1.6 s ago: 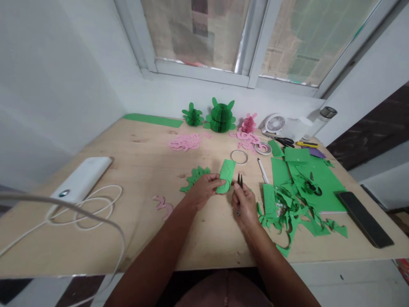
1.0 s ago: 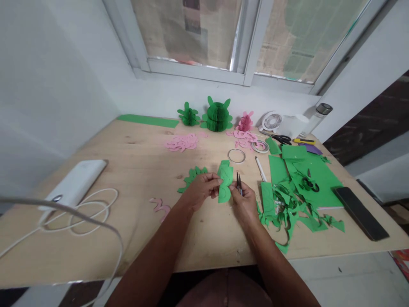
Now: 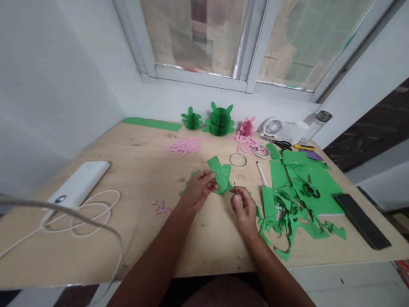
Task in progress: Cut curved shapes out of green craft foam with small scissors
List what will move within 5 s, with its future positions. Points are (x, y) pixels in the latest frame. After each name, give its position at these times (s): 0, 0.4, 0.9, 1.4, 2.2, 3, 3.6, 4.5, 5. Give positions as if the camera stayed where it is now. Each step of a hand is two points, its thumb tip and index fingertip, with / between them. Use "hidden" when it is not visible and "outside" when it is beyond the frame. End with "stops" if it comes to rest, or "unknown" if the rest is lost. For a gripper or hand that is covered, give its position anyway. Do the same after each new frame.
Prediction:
green foam piece with traced curves: (220, 175) (221, 175) (225, 179) (223, 178) (229, 183) stops
small black thread snips: (236, 190) (231, 190) (233, 196) (231, 194) (235, 204) stops
left hand: (219, 176)/(212, 176) (220, 176)/(213, 178) (224, 181)/(218, 181) (222, 179)/(216, 181) (228, 184)/(222, 186) (229, 185)/(225, 190) stops
right hand: (234, 197)/(230, 193) (231, 194)/(227, 194) (231, 192)/(228, 197) (231, 192)/(229, 199) (234, 190)/(228, 193) (233, 189)/(230, 201) stops

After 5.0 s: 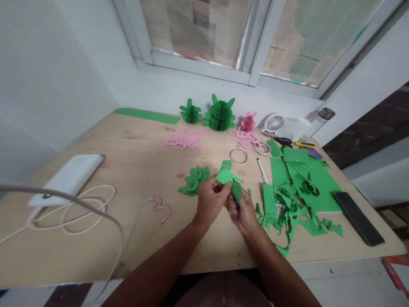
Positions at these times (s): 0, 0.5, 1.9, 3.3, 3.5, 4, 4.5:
green foam piece with traced curves: (230, 182) (230, 181) (229, 182) (225, 188) stops
small black thread snips: (236, 205) (236, 206) (235, 208) (232, 191) (231, 191) (230, 196) (228, 196)

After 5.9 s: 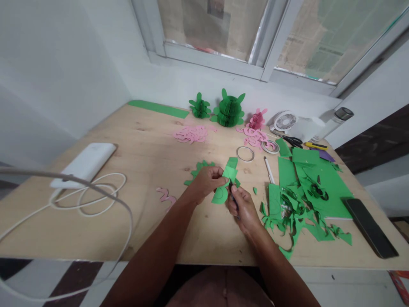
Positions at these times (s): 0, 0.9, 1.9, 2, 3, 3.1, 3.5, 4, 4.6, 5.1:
green foam piece with traced curves: (224, 184) (225, 186) (224, 187) (224, 187) (232, 187) stops
small black thread snips: (231, 194) (231, 194) (230, 195) (230, 195) (238, 202) (238, 202) (240, 203) (239, 211) stops

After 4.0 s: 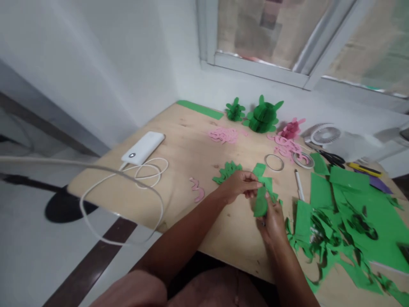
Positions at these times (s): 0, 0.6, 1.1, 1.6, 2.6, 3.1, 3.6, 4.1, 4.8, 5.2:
small black thread snips: (264, 219) (262, 221) (263, 220) (265, 218) (264, 220) (264, 220) (262, 219) (264, 193) (262, 191) (260, 201)
right hand: (265, 193)/(261, 202) (262, 191)/(258, 197) (262, 191)/(256, 196) (263, 191)/(257, 196) (262, 191)/(258, 199) (263, 190)/(258, 198) (261, 191)/(255, 196) (261, 191)/(252, 195) (261, 190)/(253, 198) (260, 191)/(258, 204)

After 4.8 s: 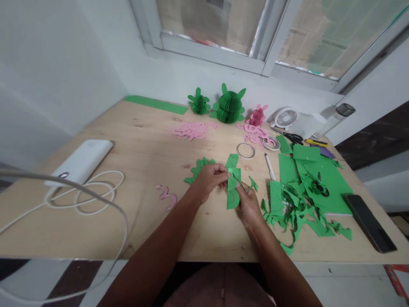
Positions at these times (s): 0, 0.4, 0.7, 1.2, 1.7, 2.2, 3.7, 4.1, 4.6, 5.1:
green foam piece with traced curves: (233, 188) (230, 189) (229, 190) (229, 190) (228, 190) (228, 190) (220, 176) (220, 177) (219, 181) (219, 183)
small black thread snips: (236, 181) (235, 191) (235, 192) (235, 193) (235, 195) (235, 195) (239, 188) (234, 186) stops
left hand: (234, 175)/(228, 177) (231, 177)/(226, 178) (229, 178)/(226, 180) (230, 178)/(225, 180) (230, 179)/(225, 180) (230, 178)/(226, 180) (224, 169)/(224, 167) (226, 166)/(224, 168) (228, 170)/(227, 172) (228, 170)/(226, 173)
right hand: (234, 181)/(228, 190) (233, 182)/(233, 195) (232, 183)/(232, 195) (233, 183)/(233, 195) (233, 183)/(233, 196) (233, 183)/(235, 196) (238, 180)/(231, 191) (233, 175)/(227, 187) stops

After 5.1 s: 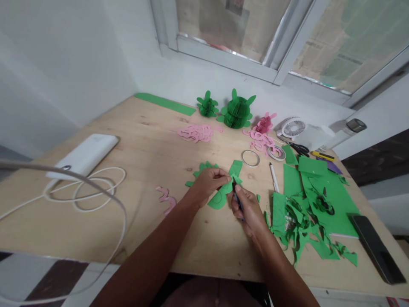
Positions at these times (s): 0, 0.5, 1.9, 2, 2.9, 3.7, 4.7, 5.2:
green foam piece with traced curves: (222, 192) (223, 192) (229, 190) (231, 192) (239, 178) (241, 179) (241, 176) (246, 182)
small black thread snips: (237, 196) (236, 196) (242, 187) (243, 187) (259, 187) (261, 187) (256, 192) (261, 189)
left hand: (233, 180)/(230, 182) (232, 179)/(231, 183) (235, 178)/(232, 181) (236, 179)/(233, 181) (232, 175)/(226, 174) (232, 176)/(229, 175) (235, 178)/(228, 178) (245, 189)/(240, 186)
right hand: (236, 186)/(231, 199) (236, 185)/(235, 202) (232, 190)/(235, 194) (233, 190)/(236, 193) (250, 185)/(251, 189) (253, 184)/(253, 186) (262, 181)/(246, 186) (253, 185)/(257, 196)

